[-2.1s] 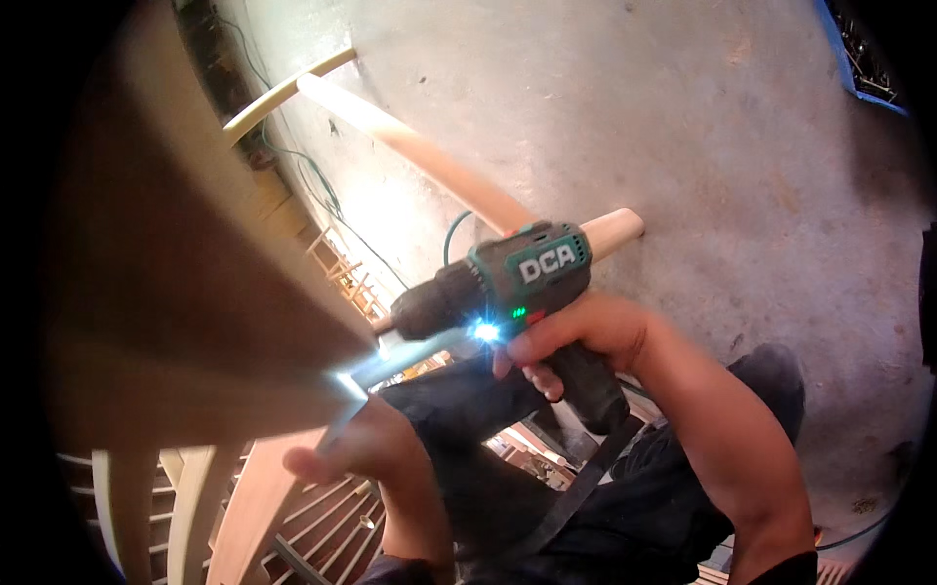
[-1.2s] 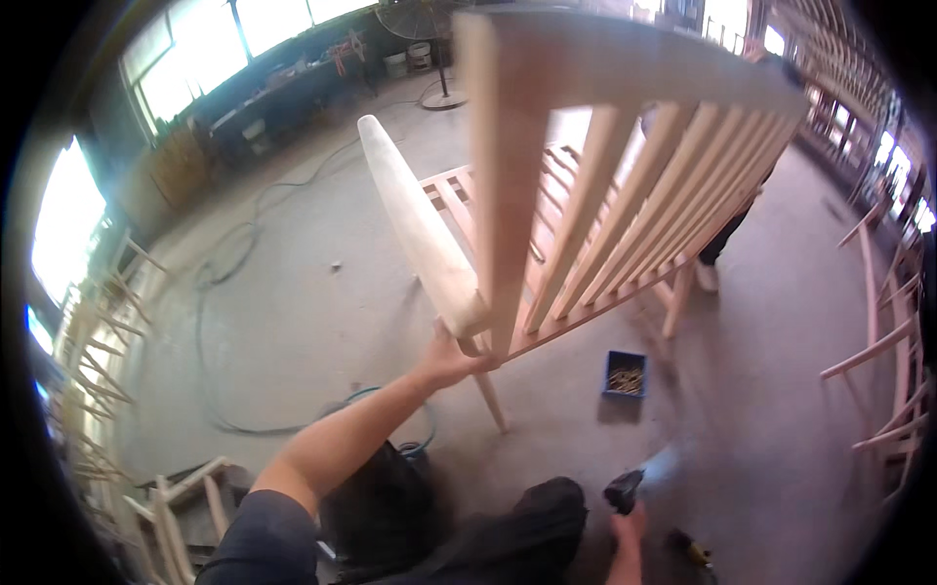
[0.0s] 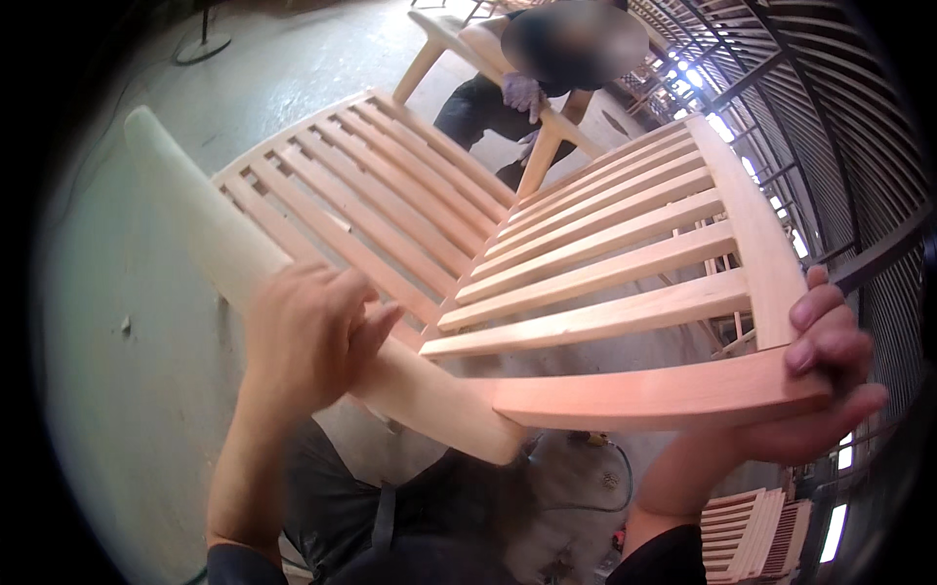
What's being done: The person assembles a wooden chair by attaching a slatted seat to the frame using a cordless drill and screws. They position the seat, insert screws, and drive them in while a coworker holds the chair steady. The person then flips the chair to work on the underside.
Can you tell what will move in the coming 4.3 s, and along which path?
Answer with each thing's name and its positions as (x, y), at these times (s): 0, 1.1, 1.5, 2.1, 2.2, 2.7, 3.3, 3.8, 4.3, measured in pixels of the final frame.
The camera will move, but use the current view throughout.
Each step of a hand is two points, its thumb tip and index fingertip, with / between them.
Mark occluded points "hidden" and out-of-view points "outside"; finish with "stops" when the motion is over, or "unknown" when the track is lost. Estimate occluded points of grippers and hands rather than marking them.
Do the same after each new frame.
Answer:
teal and black cordless drill: hidden (520, 462) (520, 462) (520, 462) (520, 462) (502, 461) (512, 445) (499, 360) (438, 324)
slatted wooden armchair: (454, 278) (493, 261) (504, 290) (432, 251) (436, 256) (411, 228) (407, 270) (387, 295) (404, 282)
right hand: (879, 404)/(827, 337) (854, 388)/(822, 348) (858, 387)/(824, 344) (648, 388)/(654, 362) (581, 417)/(587, 408) (495, 482)/(516, 459) (513, 464)/(520, 442) (500, 377)/(508, 366) (447, 344)/(452, 325)

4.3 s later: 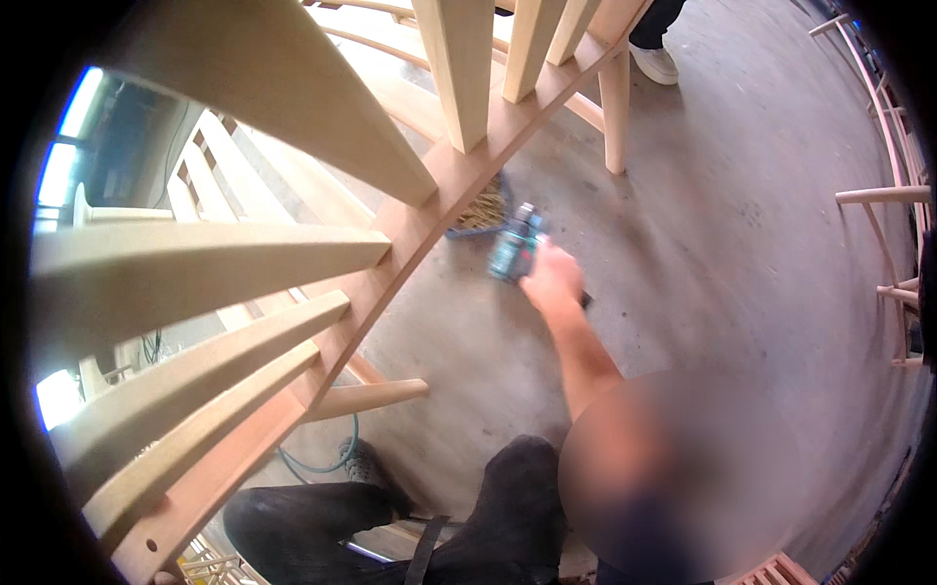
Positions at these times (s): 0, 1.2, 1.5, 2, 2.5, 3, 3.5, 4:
teal and black cordless drill: (518, 249) outside hidden hidden hidden hidden (70, 182) (76, 165)
slatted wooden armchair: (337, 219) (382, 84) (423, 141) (425, 154) stops
left hand: (165, 545)/(144, 480) (199, 535)/(199, 457) (191, 560)/(164, 504) (216, 558)/(212, 537) (185, 568)/(195, 563) (127, 491)/(137, 493) (87, 286)/(91, 295) (156, 67)/(162, 64)
right hand: (530, 280)/(546, 249) outside/(531, 566) outside unknown

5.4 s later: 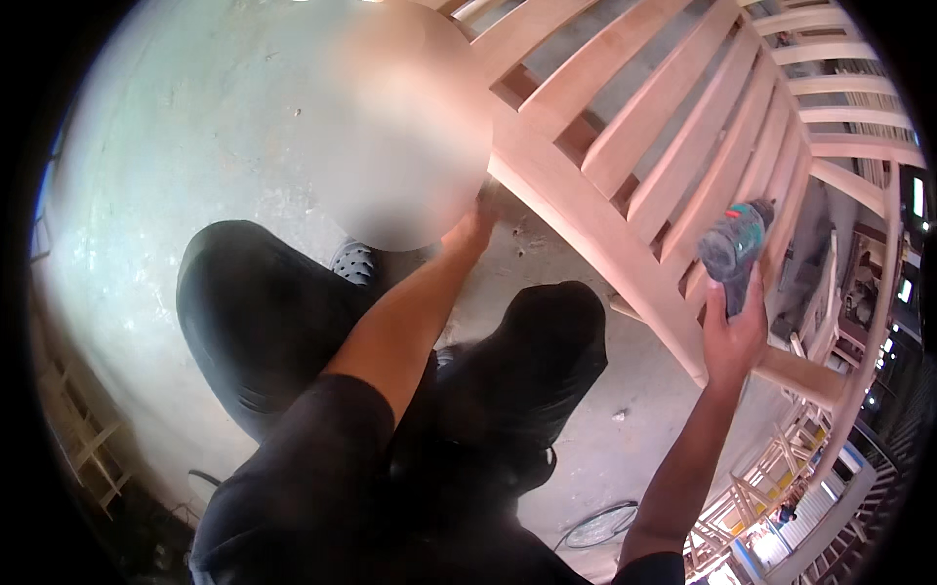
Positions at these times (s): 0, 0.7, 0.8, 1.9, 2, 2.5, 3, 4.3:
teal and black cordless drill: (733, 246) (730, 225) (730, 224) (734, 251) stops
thin wooden strip: hidden (420, 218) (410, 223) (480, 268) (479, 276) (388, 360) (159, 176) outside
left hand: (486, 199)/(469, 186) (430, 294)/(439, 287) (429, 306)/(440, 298) (442, 396)/(496, 375) (439, 397)/(489, 379) (318, 429)/(345, 386) (185, 164)/(177, 108) outside
right hand: (716, 280)/(755, 257) (715, 261)/(752, 238) (716, 261)/(753, 238) (732, 296)/(757, 247) (724, 318)/(737, 211) (529, 304)/(496, 146) (395, 287)/(382, 235) (425, 95)/(443, 53)

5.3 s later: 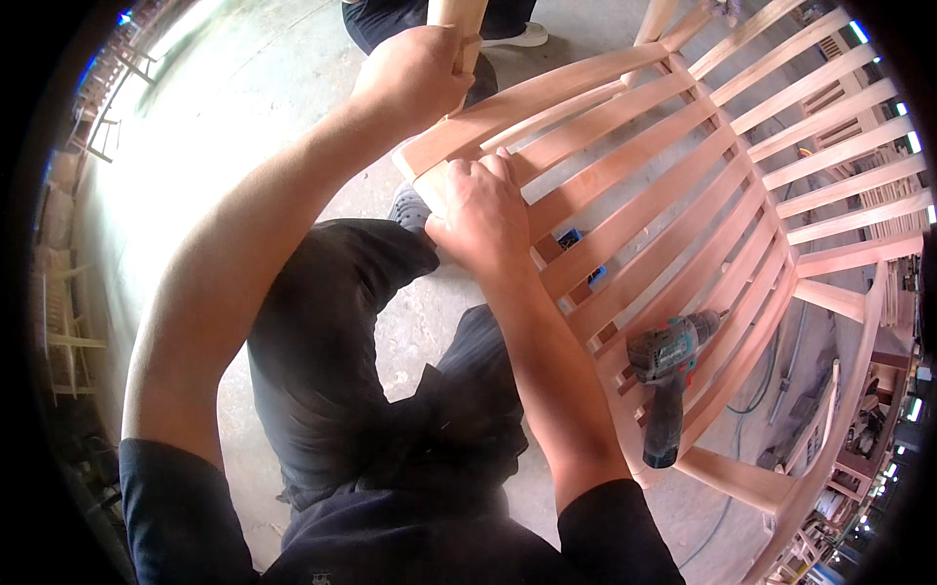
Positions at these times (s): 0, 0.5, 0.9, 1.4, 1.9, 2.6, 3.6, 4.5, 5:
teal and black cordless drill: (665, 367) (665, 367) (665, 367) (665, 367) (665, 367) (672, 349) (671, 380) (677, 370) (676, 369)
blue box of screws: (580, 256) (580, 256) (580, 256) (580, 256) (580, 256) (580, 256) (580, 256) (490, 268) (488, 270)
thin wooden strip: (466, 66) (465, 56) (453, 81) (447, 92) (448, 94) hidden hidden hidden hidden
left hand: (467, 76)/(445, 63) (473, 75)/(442, 71) (458, 63)/(465, 21) (471, 48)/(476, 28) (455, 65)/(478, 38) (357, 261)/(360, 231) (532, 311)/(558, 302) (465, 257)/(473, 249) (459, 258)/(462, 253)
right hand: (446, 207)/(460, 173) (447, 207)/(461, 180) (443, 207)/(460, 182) (445, 208)/(462, 178) (444, 217)/(458, 187) (640, 361)/(693, 346) (644, 394)/(692, 372) (649, 375)/(691, 379) (650, 372)/(688, 373)

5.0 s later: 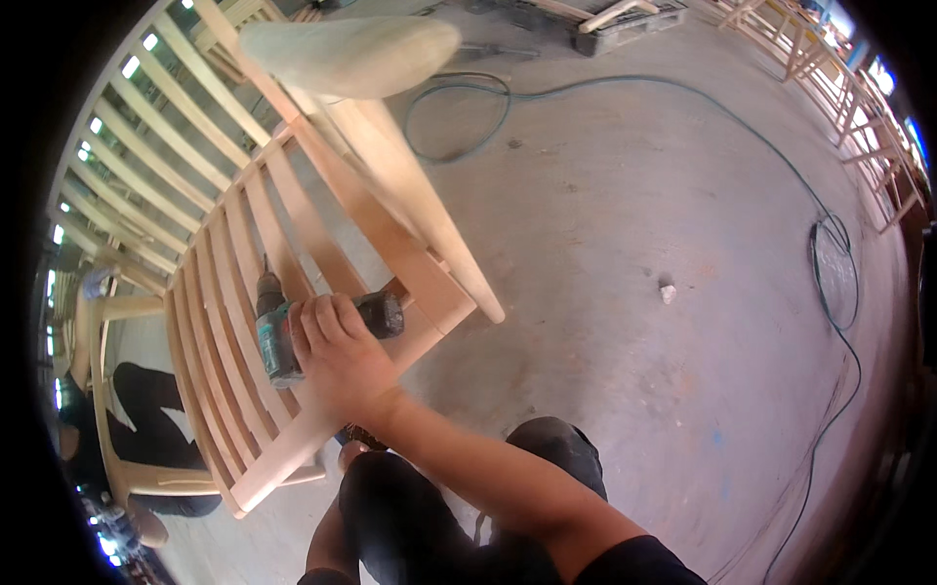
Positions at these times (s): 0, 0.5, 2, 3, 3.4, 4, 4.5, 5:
teal and black cordless drill: (293, 333) (291, 353) (298, 342) (312, 313) (319, 308) (308, 453) (354, 463) (318, 475)
slatted wooden armchair: (263, 271) (263, 271) (263, 271) (263, 271) (212, 282) (134, 378) stops
blue box of screws: (360, 437) (373, 449) (315, 497) (315, 497) hidden hidden hidden hidden
brass screw: hidden hidden hidden hidden hidden (189, 452) (202, 476) (218, 439)
left hand: (369, 452)/(366, 448) (379, 450)/(370, 439) (365, 549)/(359, 540) (223, 442)/(227, 434) (264, 405)/(264, 400) (182, 449)/(195, 452) (207, 483)/(222, 485) (235, 506)/(227, 476)
right hand: (310, 355)/(305, 307) (324, 362)/(303, 310) (348, 327)/(314, 287) (347, 328)/(326, 277) (347, 315)/(325, 280) (323, 482)/(326, 482) (362, 495)/(350, 476) (327, 512)/(319, 484)

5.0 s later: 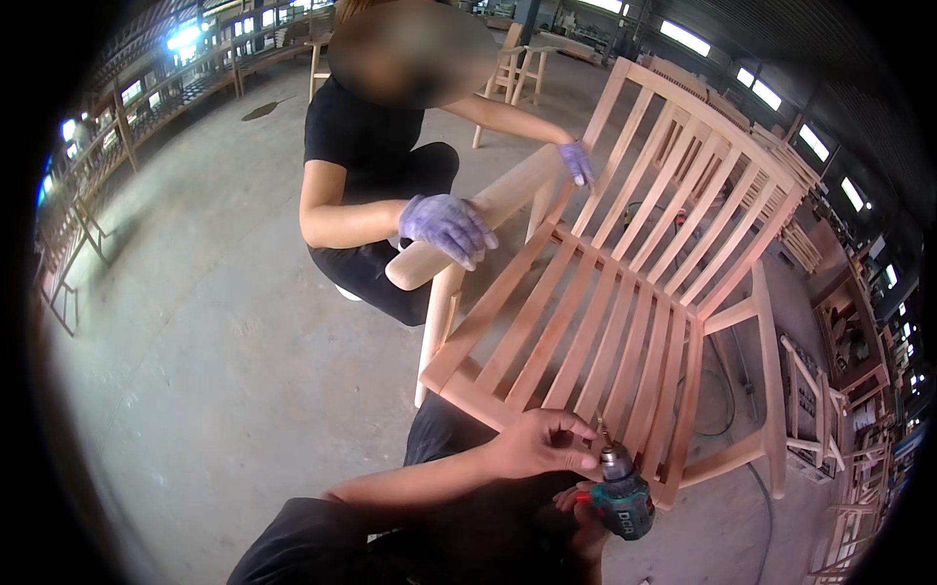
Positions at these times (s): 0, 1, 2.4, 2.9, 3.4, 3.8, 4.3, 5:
teal and black cordless drill: (621, 502) (619, 488) (677, 505) (669, 486) (685, 431) (688, 420) (687, 413) (685, 397)
slatted wooden armchair: (600, 307) (609, 320) (651, 277) (664, 265) (681, 270) stops
brass screw: (600, 421) (617, 408) (751, 428) (732, 411) (725, 353) (727, 342) (726, 336) (725, 330)
left hand: (587, 463)/(588, 441) (519, 430)/(542, 415) (620, 321)/(624, 296) (666, 321)/(704, 283) (723, 320)/(756, 301) (724, 312)/(755, 296) stops
right hand: (580, 507)/(579, 489) (589, 491)/(588, 478) (658, 492)/(669, 469) (659, 460)/(665, 447) (676, 407)/(677, 403) (680, 394)/(682, 391) (681, 387)/(683, 381) (679, 375)/(678, 365)

